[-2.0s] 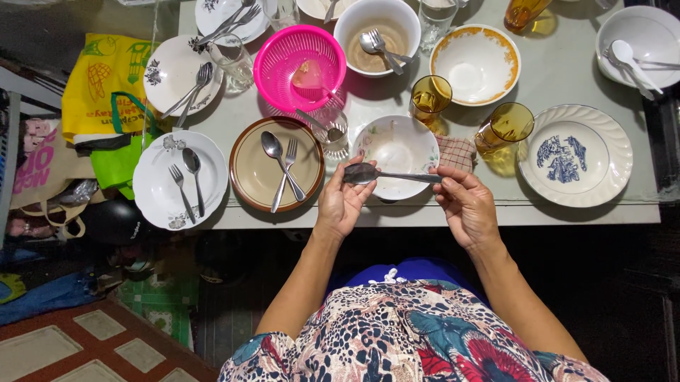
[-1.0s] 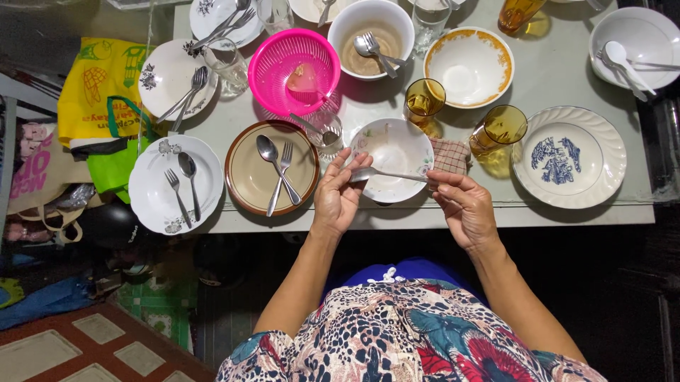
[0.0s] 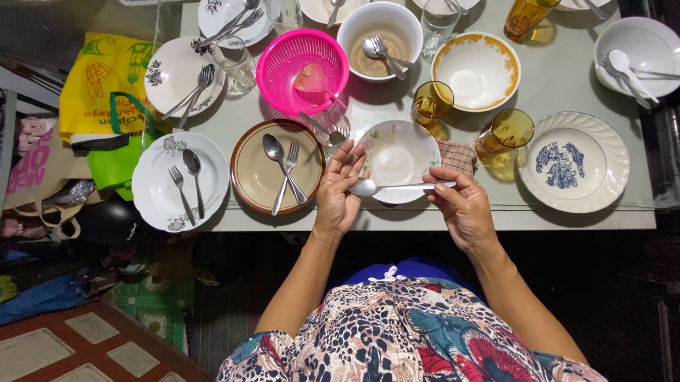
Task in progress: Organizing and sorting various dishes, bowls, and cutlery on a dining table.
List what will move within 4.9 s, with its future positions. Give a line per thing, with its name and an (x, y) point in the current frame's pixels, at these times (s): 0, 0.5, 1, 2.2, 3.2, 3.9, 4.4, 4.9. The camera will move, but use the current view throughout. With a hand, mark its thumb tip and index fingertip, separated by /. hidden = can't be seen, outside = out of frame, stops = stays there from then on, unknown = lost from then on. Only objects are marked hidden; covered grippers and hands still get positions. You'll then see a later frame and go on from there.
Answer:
metal spoon: (398, 188) (403, 178) (431, 173) (599, 108) (617, 92) (619, 81) stops
metal fork: (388, 57) (388, 57) (388, 57) (388, 57) (388, 57) (388, 57) (388, 57) (380, 69)
left hand: (357, 176)/(350, 143) (350, 160)/(360, 145) (382, 151)/(394, 137) (574, 76)/(570, 65) (612, 64)/(599, 61) (482, 63)/(479, 49) (352, 86)/(349, 71) (354, 74)/(355, 66)
right hand: (438, 186)/(434, 171) (448, 182)/(442, 166) (476, 181)/(474, 158) (662, 145)/(656, 127) (655, 113)/(651, 105) (584, 80)/(596, 53) (433, 77)/(425, 66) (389, 94)/(391, 81)

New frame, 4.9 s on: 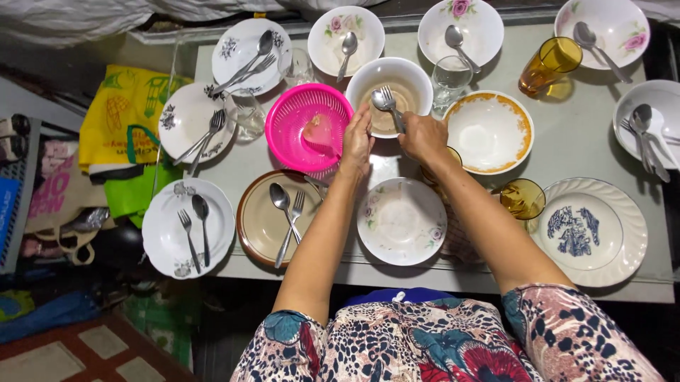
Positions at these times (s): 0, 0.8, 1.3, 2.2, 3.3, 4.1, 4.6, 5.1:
metal fork: (394, 110) (424, 116) (495, 113) (601, 116) outside outside outside outside
large metal spoon: (598, 50) (598, 50) (598, 50) (598, 50) (598, 50) (598, 50) (598, 50) (616, 56)
left hand: (368, 113)/(369, 104) (372, 98)/(386, 96) (432, 98)/(441, 90) (504, 96)/(514, 89) (611, 119)/(596, 89) (606, 98)/(594, 76) (572, 85)/(567, 74) (580, 80)/(576, 75)
right hand: (402, 136)/(405, 123) (454, 134)/(450, 126) (531, 123)/(527, 114) (601, 138)/(605, 124) outside outside (601, 97)/(596, 88) (647, 100)/(642, 93)

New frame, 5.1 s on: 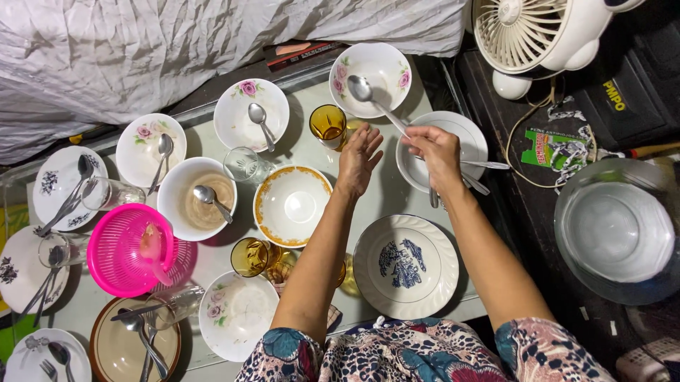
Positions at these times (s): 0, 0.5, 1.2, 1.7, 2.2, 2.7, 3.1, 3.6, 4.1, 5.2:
large metal spoon: (379, 106) (374, 143) (353, 166) (329, 168) (330, 173) (335, 175) (336, 180) (363, 174) (439, 162) (453, 162)
left hand: (362, 132)/(366, 124) (334, 132)/(351, 120) (287, 169)/(305, 153) (269, 180)/(280, 164) (265, 180)/(283, 166) (283, 183)/(276, 163) (272, 178)/(289, 168) (299, 164)/(313, 152) (380, 142)/(386, 137) (299, 167)/(309, 157)
right hand: (413, 137)/(408, 131) (426, 174)/(421, 163) (408, 175)/(407, 155) (380, 168)/(378, 150) (377, 171)/(376, 162) (381, 176)/(375, 156) (383, 176)/(379, 152) (413, 177)/(412, 148) (486, 176)/(491, 154) (465, 169)/(480, 156)

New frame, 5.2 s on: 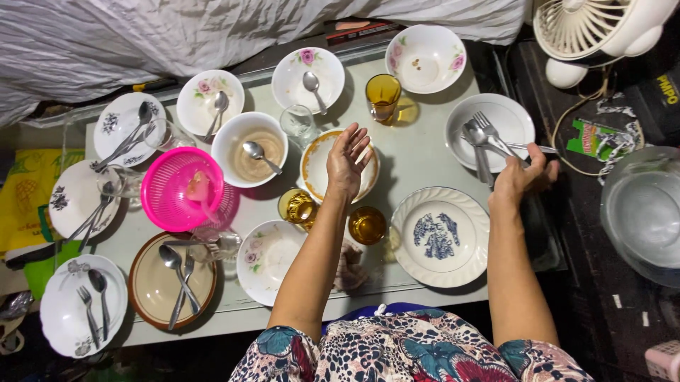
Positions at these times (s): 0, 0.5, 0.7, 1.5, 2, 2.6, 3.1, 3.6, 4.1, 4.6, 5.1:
metal spoon: (316, 91) (316, 91) (316, 91) (313, 85) (339, 128) (383, 139) (427, 144) (448, 150) (462, 157) (482, 138) (486, 144)
left hand: (346, 132)/(355, 125) (294, 136)/(304, 123) (274, 136)/(284, 119) (284, 128)/(300, 117) (289, 118)/(308, 105) (328, 130)/(346, 116) (374, 132)/(391, 126) (402, 144)/(406, 118) (424, 134)/(427, 121) (431, 129)/(429, 112) (387, 130)/(388, 114)
right hand: (511, 157)/(529, 146) (400, 137)/(408, 116) (348, 132)/(346, 117) (333, 105)/(336, 103) (385, 130)/(384, 134) (430, 140)/(431, 132) (475, 148)/(471, 140) (493, 160)/(490, 147) (497, 172)/(500, 151) (495, 172)/(496, 161) (457, 160)/(456, 142)

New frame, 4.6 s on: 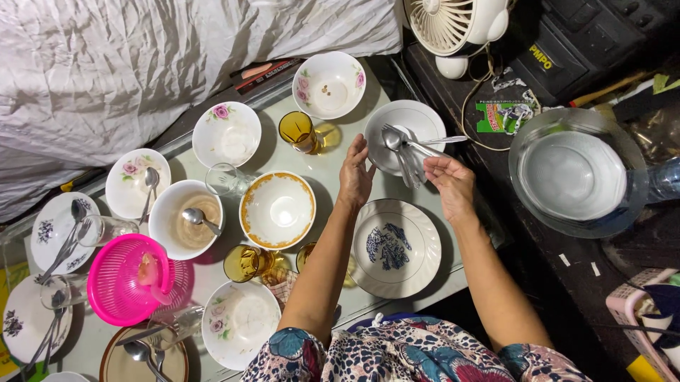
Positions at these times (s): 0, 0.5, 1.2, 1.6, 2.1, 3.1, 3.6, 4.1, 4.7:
metal spoon: (202, 220) (202, 220) (202, 220) (219, 224) (206, 237) (301, 189) (330, 178) (352, 178) (367, 175)
left hand: (364, 150)/(359, 134) (321, 163)/(320, 148) (191, 251)/(196, 234) (193, 250)/(203, 236) (195, 243)/(205, 229) (246, 205)/(262, 188) (280, 189)/(298, 174) (308, 179)/(301, 158) (319, 167)/(323, 151)
right hand: (434, 171)/(430, 160) (394, 171)/(387, 156) (257, 227)/(246, 220) (243, 228)/(243, 229) (244, 230)/(240, 231) (345, 180)/(340, 164) (376, 169)/(370, 162) (391, 174)/(386, 160) (408, 173)/(401, 151)

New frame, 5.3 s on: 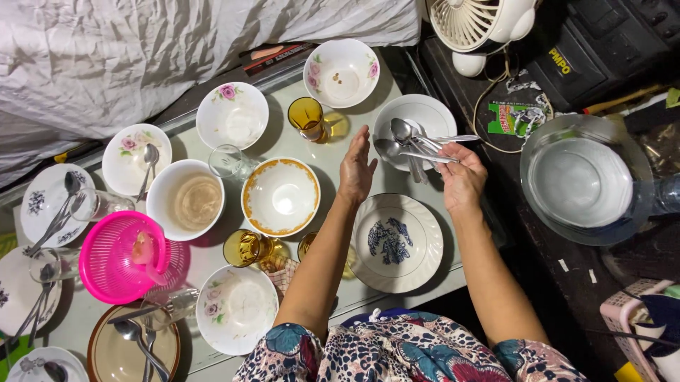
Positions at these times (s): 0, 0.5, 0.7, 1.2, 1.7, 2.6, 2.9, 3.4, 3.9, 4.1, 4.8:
metal spoon: (415, 154) (418, 143) stops
metal spoon: (148, 168) (148, 168) (148, 168) (148, 168) (148, 168) (149, 174) (140, 179) (128, 240) (208, 211) (254, 193) (324, 176)
left hand: (360, 139)/(365, 126) (352, 152)/(347, 131) (318, 164)/(311, 142) (204, 207)/(194, 185) (130, 242)/(108, 225) (68, 264)/(85, 241) (56, 271)/(86, 240) (74, 262)/(102, 231) (136, 239)/(162, 212) (175, 218)/(202, 192) (253, 192)/(277, 172)
right hand: (448, 160)/(452, 146) (431, 158)/(426, 142) (392, 156)/(386, 142) (298, 181)/(287, 165) (189, 201)/(177, 188) (155, 192)/(161, 191) (155, 179)/(154, 177) (166, 228)/(158, 221) (251, 202)/(249, 184) (300, 188)/(299, 168) (373, 170)/(371, 158)

